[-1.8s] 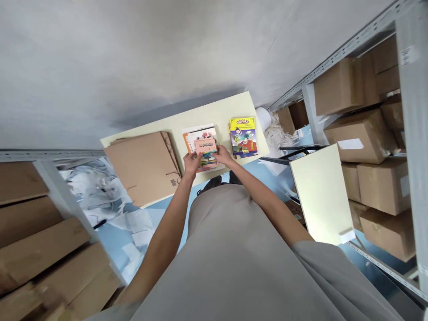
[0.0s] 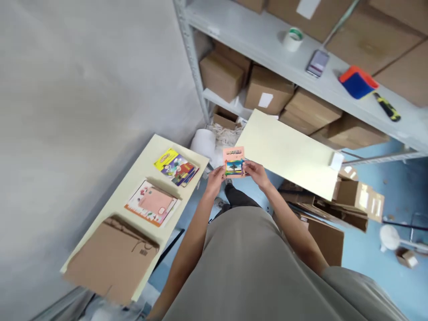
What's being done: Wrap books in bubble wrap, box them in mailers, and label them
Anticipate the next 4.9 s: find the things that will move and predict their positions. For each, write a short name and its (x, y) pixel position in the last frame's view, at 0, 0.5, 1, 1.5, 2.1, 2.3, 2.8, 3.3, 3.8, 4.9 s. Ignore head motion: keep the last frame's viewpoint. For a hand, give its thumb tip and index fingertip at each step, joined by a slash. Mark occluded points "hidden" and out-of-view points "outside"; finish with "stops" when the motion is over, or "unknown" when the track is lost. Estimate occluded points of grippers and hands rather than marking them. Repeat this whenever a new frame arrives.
small pink book with tree picture: (233, 162) (292, 140) (327, 114) (329, 112) (346, 100) (342, 108) (337, 102) (338, 113) (347, 104) (333, 111)
left hand: (227, 165)/(226, 170) (287, 142)/(279, 143) (325, 127)/(319, 126) (325, 106)/(312, 113) (343, 116)/(339, 111) (338, 104)/(327, 102) (340, 107)/(328, 107) (336, 109)/(321, 110) (344, 118)/(337, 115) (325, 108)/(310, 109)
right hand: (241, 166)/(240, 166) (306, 148)/(294, 145) (327, 121)/(318, 119) (342, 111)/(324, 116) (351, 109)/(334, 108) (361, 110)/(339, 112) (354, 113)/(347, 106) (360, 115)/(340, 113) (347, 115)/(333, 111) (348, 115)/(338, 115)

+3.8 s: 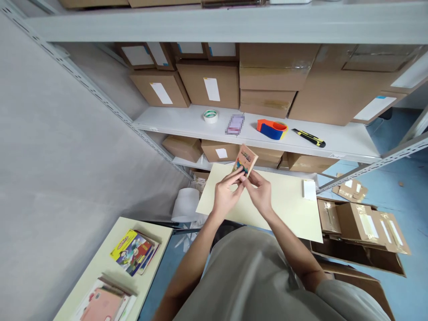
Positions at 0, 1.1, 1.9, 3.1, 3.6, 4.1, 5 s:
small pink book with tree picture: (245, 162) (238, 170) (237, 166) (223, 176) stops
left hand: (243, 178)/(243, 172) (225, 173)/(217, 175) (229, 163)/(227, 171) (202, 193)/(204, 188) (200, 204)/(200, 203) (220, 204)/(219, 204) (212, 199)/(211, 198)
right hand: (242, 176)/(241, 169) (248, 172)/(247, 170) (247, 164)/(249, 174) (220, 178)/(223, 179) unknown

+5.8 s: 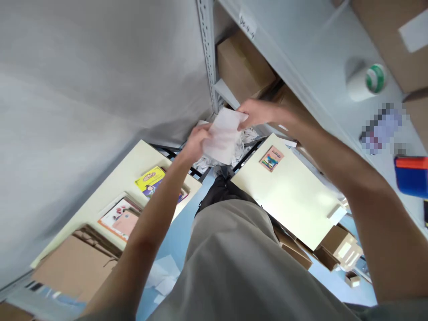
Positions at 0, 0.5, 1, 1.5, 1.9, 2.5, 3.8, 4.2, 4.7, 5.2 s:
small pink book with tree picture: (272, 159) (272, 159) (272, 159) (272, 159) (272, 159) (272, 159) (268, 156) (272, 157) (301, 191) (296, 200)
white bubble wrap sheet: (224, 136) (315, 136) (312, 193) (280, 191) (272, 192) (277, 192) (270, 195) (270, 195) (270, 195) (279, 194)
left hand: (216, 133)/(218, 135) (365, 157)/(349, 150) (357, 231)/(359, 233) (309, 217)/(311, 212) (278, 188)/(278, 187) (283, 190)/(283, 191) (265, 157)/(264, 151) (268, 156)/(267, 155) (303, 188)/(293, 188) (293, 197)/(291, 200)
right hand: (240, 131)/(241, 127) (399, 169)/(408, 152) (378, 227)/(376, 203) (322, 213)/(317, 214) (313, 212)/(309, 215) (319, 214)/(315, 219) (269, 170)/(266, 173) (267, 168)/(263, 174) (306, 207)/(305, 205) (306, 209)/(306, 207)

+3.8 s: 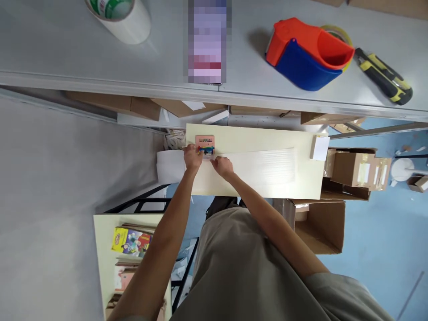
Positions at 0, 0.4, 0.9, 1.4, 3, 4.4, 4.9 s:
small pink book with tree picture: (205, 147) (208, 146) (251, 160) (267, 165) (268, 164) (272, 164) (272, 164)
white bubble wrap sheet: (251, 172) (251, 172) (251, 172) (263, 164) (259, 154) (265, 157) (267, 157)
left hand: (201, 151)/(197, 146) (204, 147)/(200, 148) (247, 158)/(243, 163) (262, 165)/(261, 169) unknown
right hand: (211, 161)/(214, 165) (212, 159)/(216, 165) (282, 165)/(281, 163) (285, 166)/(286, 163) (265, 161)/(263, 163) (274, 151)/(276, 154) (275, 151)/(276, 154)

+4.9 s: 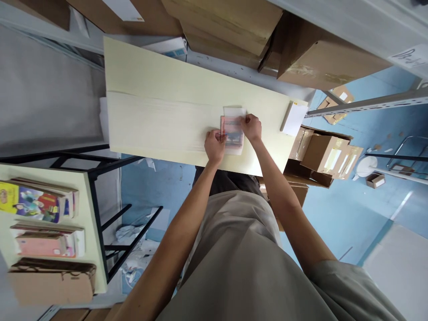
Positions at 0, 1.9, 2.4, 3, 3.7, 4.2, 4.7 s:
small pink book with tree picture: (231, 132) (223, 133) (213, 131) stops
white bubble wrap sheet: (233, 126) (223, 131) (213, 130) stops
yellow and black utility knife: outside outside outside outside outside outside (266, 125)
left hand: (225, 135)/(221, 133) (220, 144)/(223, 145) (213, 142)/(215, 144) (218, 145)/(220, 157) outside outside (203, 133)/(204, 131)
right hand: (240, 117)/(241, 121) (222, 125)/(224, 117) (213, 117)/(218, 114) (220, 113)/(218, 106) outside outside (264, 135)/(266, 122)

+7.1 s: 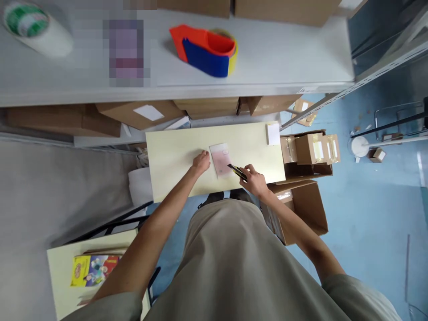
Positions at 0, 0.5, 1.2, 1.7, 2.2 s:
yellow and black utility knife: (239, 173) (269, 64) stops
left hand: (209, 163)/(209, 156) (261, 94)/(266, 83) (214, 156)/(214, 153) (218, 165)/(216, 159) (222, 161)/(219, 161)
right hand: (242, 178)/(239, 168) (274, 73)/(272, 62) (246, 133)/(241, 129) (224, 159)/(226, 157) unknown

